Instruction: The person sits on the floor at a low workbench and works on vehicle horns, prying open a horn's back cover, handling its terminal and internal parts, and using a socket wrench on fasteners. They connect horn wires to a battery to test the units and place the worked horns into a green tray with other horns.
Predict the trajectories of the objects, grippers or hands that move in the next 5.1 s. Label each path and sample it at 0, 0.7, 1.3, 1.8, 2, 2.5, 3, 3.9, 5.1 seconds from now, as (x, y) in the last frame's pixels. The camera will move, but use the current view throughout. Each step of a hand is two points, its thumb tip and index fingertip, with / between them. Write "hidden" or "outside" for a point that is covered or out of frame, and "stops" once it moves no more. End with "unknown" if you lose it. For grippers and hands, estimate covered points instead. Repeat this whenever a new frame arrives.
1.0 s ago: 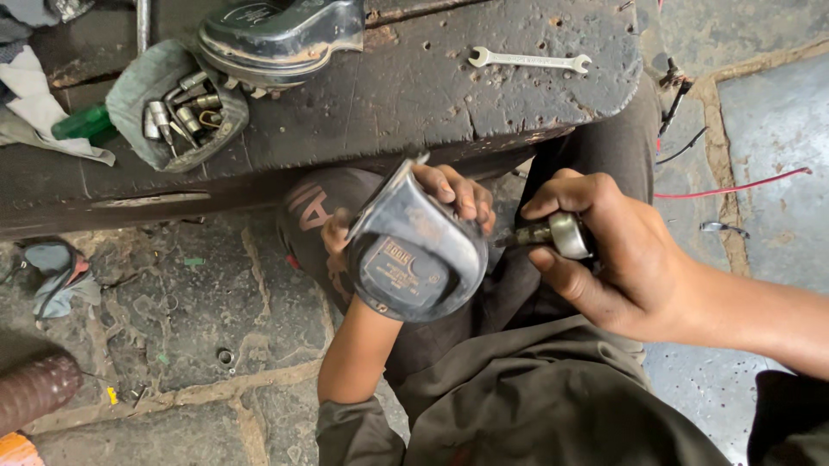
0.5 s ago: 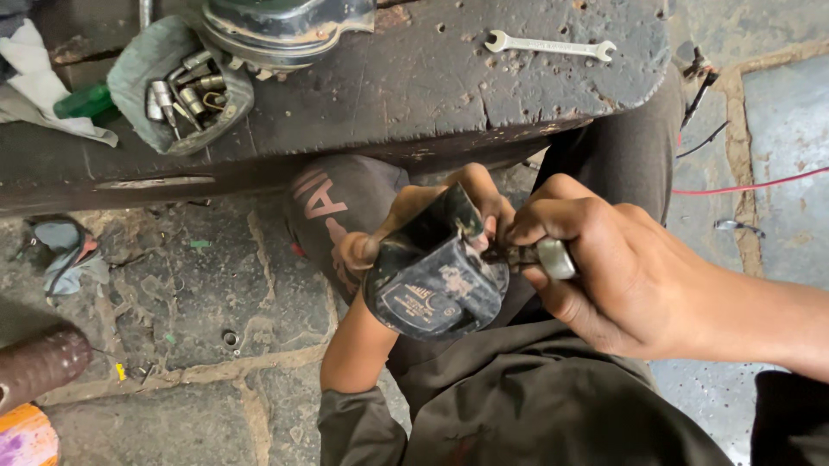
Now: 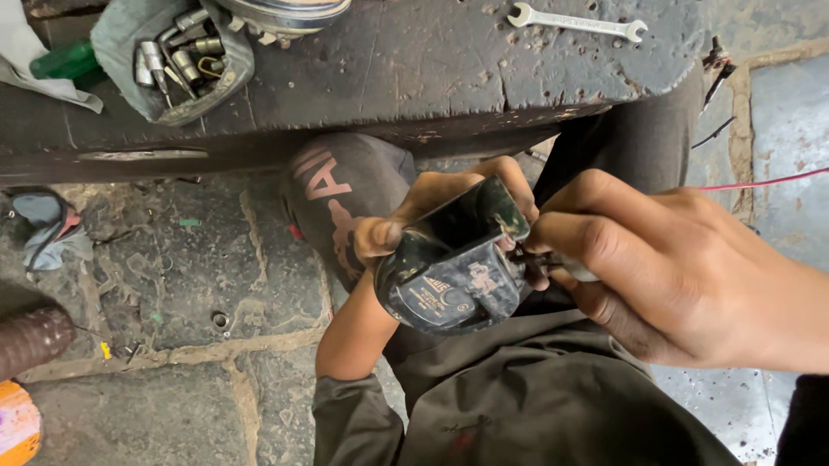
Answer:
black snail-shaped vehicle horn: (449, 265) (483, 249) (469, 190) (420, 169) (431, 182) (435, 212) (439, 217) (461, 239) (374, 209)
ratchet socket wrench: (570, 265) (615, 211) (617, 178) (545, 335) (588, 294) (556, 241) (550, 249) (541, 220) (455, 179)
left hand: (376, 235)/(483, 201) (441, 179)/(528, 173) (468, 297)/(409, 100) (338, 226)/(387, 84) (385, 262)/(386, 99) (426, 311)/(370, 154) (428, 312)/(371, 152) (511, 311)/(434, 254) (416, 259)/(287, 182)
right hand: (586, 277)/(551, 233) (554, 235)/(561, 135) (583, 154)/(593, 180) (546, 346)/(523, 324) (548, 309)/(561, 273) (517, 253)/(543, 210) (514, 255)/(545, 216) (522, 238)/(535, 195) (424, 197)/(443, 147)

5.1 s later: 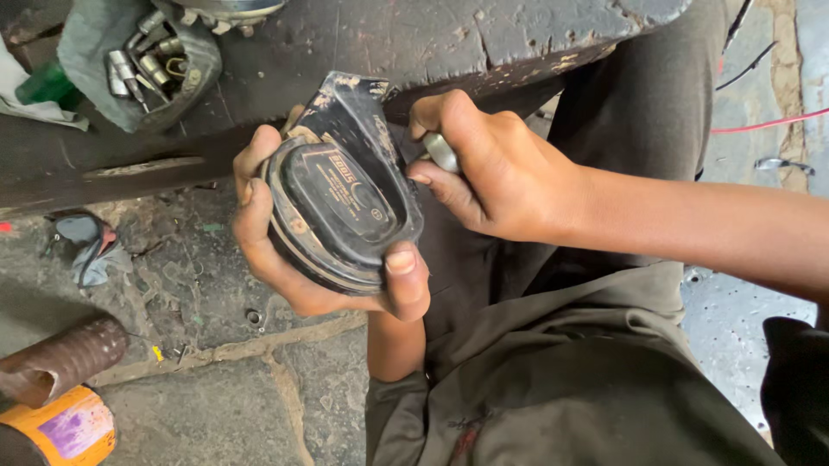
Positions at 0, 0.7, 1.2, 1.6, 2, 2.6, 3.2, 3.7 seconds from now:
black snail-shaped vehicle horn: (343, 194) (321, 173) (335, 255) (373, 215) (303, 149) outside outside outside
ratchet socket wrench: (440, 151) (412, 198) (452, 179) (505, 208) outside hidden hidden hidden
left hand: (394, 243)/(250, 176) (261, 231)/(247, 122) (421, 345)/(278, 295) (344, 287)/(297, 159) (221, 224)/(224, 101) outside outside outside
right hand: (411, 175)/(422, 118) (426, 174)/(387, 206) (432, 208)/(438, 170) (473, 253)/(479, 219) outside outside (440, 3)/outside (429, 17)/outside

